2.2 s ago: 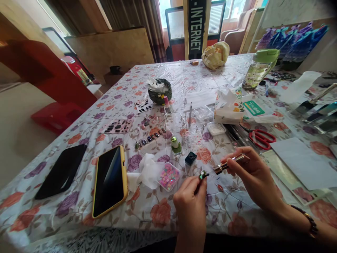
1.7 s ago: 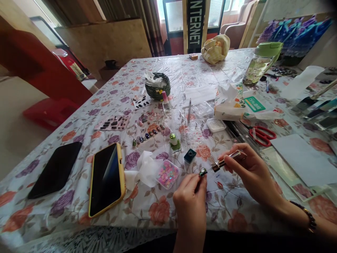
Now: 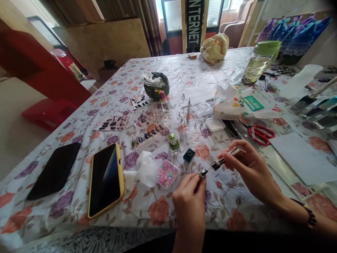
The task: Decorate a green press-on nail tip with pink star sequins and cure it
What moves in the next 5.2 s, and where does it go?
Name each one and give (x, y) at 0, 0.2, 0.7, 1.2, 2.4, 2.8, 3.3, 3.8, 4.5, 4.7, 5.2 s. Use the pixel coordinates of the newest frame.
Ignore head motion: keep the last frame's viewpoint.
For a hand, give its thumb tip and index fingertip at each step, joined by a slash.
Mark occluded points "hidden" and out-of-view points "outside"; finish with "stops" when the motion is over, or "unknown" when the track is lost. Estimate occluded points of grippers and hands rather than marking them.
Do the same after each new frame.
green press-on nail tip on a small stand: (203, 173) (203, 173) (203, 173) (203, 174) (201, 175) (194, 177) (188, 174) (190, 173) (198, 171) stops
gel polish brush with gold cap: (224, 159) (224, 159) (229, 155) (227, 157) (209, 140) (197, 143) (187, 149) (206, 137) (223, 155) stops
left hand: (202, 179)/(206, 179) (202, 179)/(206, 179) (203, 179)/(206, 179) (203, 178)/(206, 178) (200, 180)/(202, 173) (196, 183)/(195, 180) (197, 180)/(194, 177) (199, 178)/(197, 178) (207, 176)/(206, 177) stops
right hand: (225, 154)/(229, 150) (224, 155)/(229, 151) (231, 151)/(234, 148) (228, 153)/(232, 149) (206, 143)/(212, 135) (193, 146)/(192, 138) (184, 151)/(180, 145) (204, 137)/(203, 130) (224, 152)/(225, 146) stops

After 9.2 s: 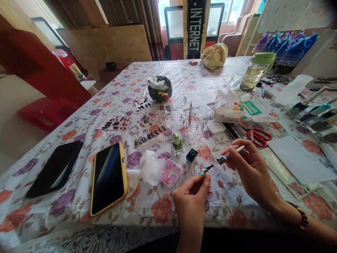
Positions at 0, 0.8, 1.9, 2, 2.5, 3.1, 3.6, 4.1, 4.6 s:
green press-on nail tip on a small stand: (203, 172) (201, 171) (205, 175) (205, 175) (208, 176) (208, 175) (208, 175) (208, 175) (213, 179)
gel polish brush with gold cap: (229, 155) (227, 157) (207, 139) (203, 141) (191, 148) (208, 137) (212, 136) (226, 135) (233, 154)
left hand: (210, 176)/(209, 178) (209, 176)/(208, 178) (205, 180)/(205, 175) (205, 180)/(205, 176) (205, 182)/(207, 178) (205, 180)/(208, 176) (206, 179)/(208, 173) (205, 179)/(208, 172) (208, 181)/(212, 173)
right hand: (230, 150)/(232, 147) (228, 153)/(231, 149) (203, 143)/(201, 132) (199, 145)/(195, 134) (190, 152)/(183, 144) (206, 137)/(205, 127) (210, 134)/(210, 126) (225, 133)/(226, 125) (232, 150)/(231, 140)

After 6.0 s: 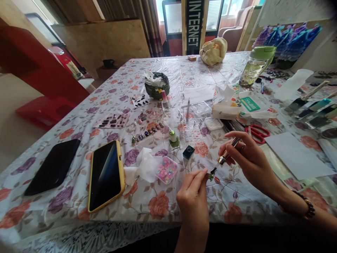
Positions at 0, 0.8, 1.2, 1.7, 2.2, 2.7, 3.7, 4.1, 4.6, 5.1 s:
green press-on nail tip on a small stand: (210, 176) (210, 177) (209, 178) (210, 179) (210, 176) (207, 175) (205, 173) stops
gel polish brush with gold cap: (228, 151) (230, 147) (229, 147) (225, 154) (225, 137) (193, 141) (201, 134) (211, 132) (223, 154) (221, 157)
right hand: (226, 147)/(225, 138) (231, 142)/(228, 135) (229, 141)/(227, 135) (226, 148)/(223, 139) (225, 135)/(227, 125) (190, 144)/(185, 134) (197, 135)/(195, 124) (209, 132)/(209, 122) (224, 149)/(223, 140) (221, 153)/(221, 144)

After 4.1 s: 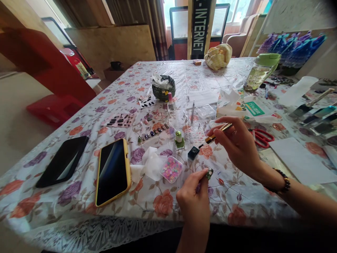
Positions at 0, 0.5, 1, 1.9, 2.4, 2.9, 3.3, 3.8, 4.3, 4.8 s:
gel polish brush with gold cap: (217, 134) (229, 155) (227, 157) (232, 153) (236, 156) (236, 155) (234, 158) (236, 151) (234, 151) (235, 139)
right hand: (216, 133)/(216, 123) (230, 150)/(230, 141) (227, 154)/(227, 145) (232, 149)/(233, 141) (239, 152)/(242, 144) (237, 151)/(238, 144) (237, 153)/(238, 145) (238, 147)/(238, 141) (234, 146)/(235, 140) (234, 137)/(237, 129)

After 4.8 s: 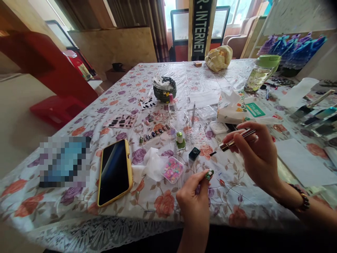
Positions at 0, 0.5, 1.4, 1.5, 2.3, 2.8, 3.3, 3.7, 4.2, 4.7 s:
gel polish brush with gold cap: (236, 140) (201, 143) (208, 136) (210, 135) (212, 139) (216, 138) (233, 143) (238, 154) (238, 153) (233, 158)
right hand: (235, 138)/(238, 130) (197, 144)/(193, 136) (205, 137)/(204, 128) (207, 136)/(207, 127) (210, 139)/(212, 130) (214, 138)/(216, 129) (234, 142)/(238, 131) (240, 151)/(243, 140) (239, 155)/(244, 142) (234, 159)/(237, 146)

